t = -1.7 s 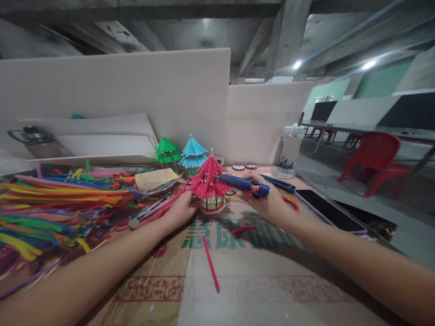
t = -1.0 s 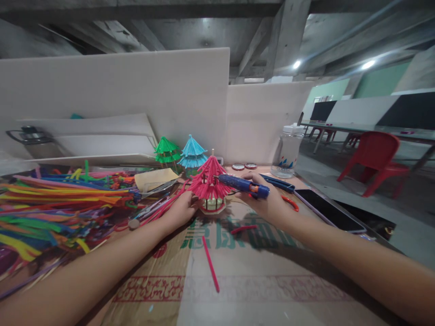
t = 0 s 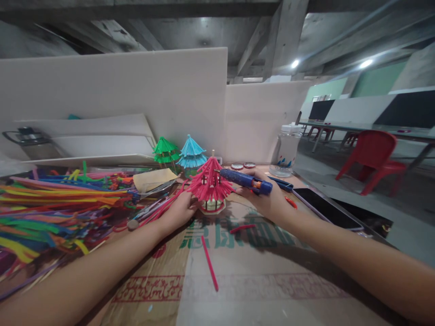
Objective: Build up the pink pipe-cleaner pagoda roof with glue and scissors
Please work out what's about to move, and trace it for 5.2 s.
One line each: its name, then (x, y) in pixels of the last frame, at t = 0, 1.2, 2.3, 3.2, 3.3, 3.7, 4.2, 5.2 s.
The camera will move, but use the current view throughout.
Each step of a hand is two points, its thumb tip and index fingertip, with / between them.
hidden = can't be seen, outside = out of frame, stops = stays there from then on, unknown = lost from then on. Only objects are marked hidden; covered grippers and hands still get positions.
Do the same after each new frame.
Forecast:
blue hot glue gun: (247, 182) (243, 184) (241, 185) (249, 167) (242, 172) (232, 167) (235, 169) (229, 166)
long pink pipe-cleaner piece: (210, 264) (210, 264) (210, 264) (210, 264) (210, 264) (210, 264) (210, 264) (218, 200)
right hand: (235, 189)/(239, 179) (236, 191)/(237, 181) (235, 191)/(237, 182) (242, 171)/(244, 177) (237, 175)/(240, 178) (226, 168)/(227, 166) (240, 175)/(241, 171) (213, 235)/(211, 238)

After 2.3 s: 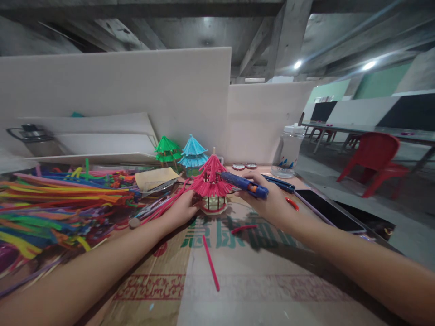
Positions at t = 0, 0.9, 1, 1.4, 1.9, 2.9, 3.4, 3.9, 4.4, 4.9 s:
blue hot glue gun: (245, 185) (251, 167) (244, 172) (234, 167) (237, 170) (232, 166) stops
long pink pipe-cleaner piece: (212, 264) (212, 264) (212, 264) (212, 264) (212, 264) (221, 200) (226, 167) (233, 187) (228, 191) (227, 190)
right hand: (238, 191)/(239, 182) (245, 172)/(246, 177) (239, 175)/(242, 179) (228, 168)/(229, 166) (241, 175)/(243, 171) (214, 235)/(212, 238) (225, 164)/(226, 167) (227, 175)/(228, 180) (224, 181)/(226, 186) (223, 179)/(225, 184)

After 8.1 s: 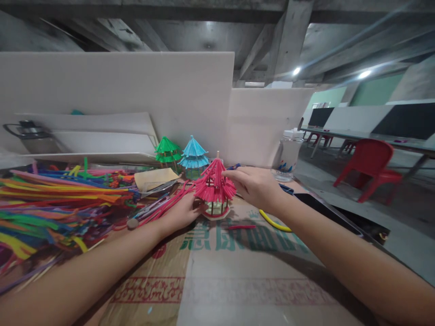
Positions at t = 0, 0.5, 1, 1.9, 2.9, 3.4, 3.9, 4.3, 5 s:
right hand: (232, 179)/(223, 176) (235, 183)/(219, 176) (236, 171)/(244, 175) (232, 177)/(229, 181) (239, 167)/(240, 178) (237, 179)/(244, 178) (234, 178)/(234, 175) (233, 176)/(242, 175) (232, 180)/(224, 176)

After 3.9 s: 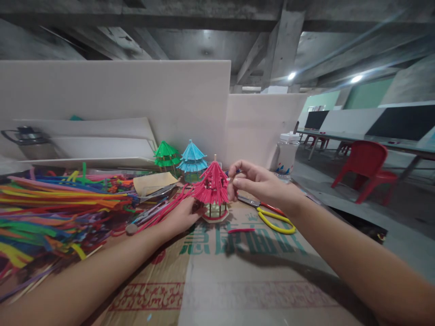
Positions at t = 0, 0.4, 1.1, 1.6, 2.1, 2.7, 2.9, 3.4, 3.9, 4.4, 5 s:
right hand: (232, 181)/(233, 178) (231, 180)/(240, 179) (231, 183)/(223, 179) (228, 186)/(218, 183) (228, 188)/(213, 183) (244, 182)/(244, 186) (243, 209)/(243, 211) (239, 206)/(241, 209) stops

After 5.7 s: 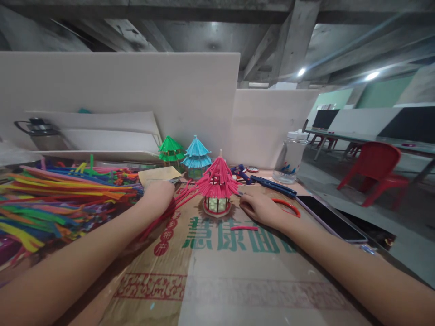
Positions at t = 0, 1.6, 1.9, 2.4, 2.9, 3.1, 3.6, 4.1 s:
small metal snips: (175, 181) (251, 167) (247, 175) (251, 172) (251, 172) (251, 172) (251, 171) (247, 180)
left hand: (169, 190)/(167, 195) (212, 207)/(206, 203) (212, 207)/(207, 206) (213, 208)/(213, 198) (213, 209)/(214, 198) (214, 209)/(215, 198) (210, 205)/(206, 205) (212, 205)/(203, 210)
right hand: (244, 204)/(244, 208) (255, 170)/(250, 173) (250, 177)/(249, 179) (247, 186)/(248, 181) (248, 185)/(249, 183) (249, 185)/(248, 183) (250, 182)/(250, 179) (246, 188)/(246, 184)

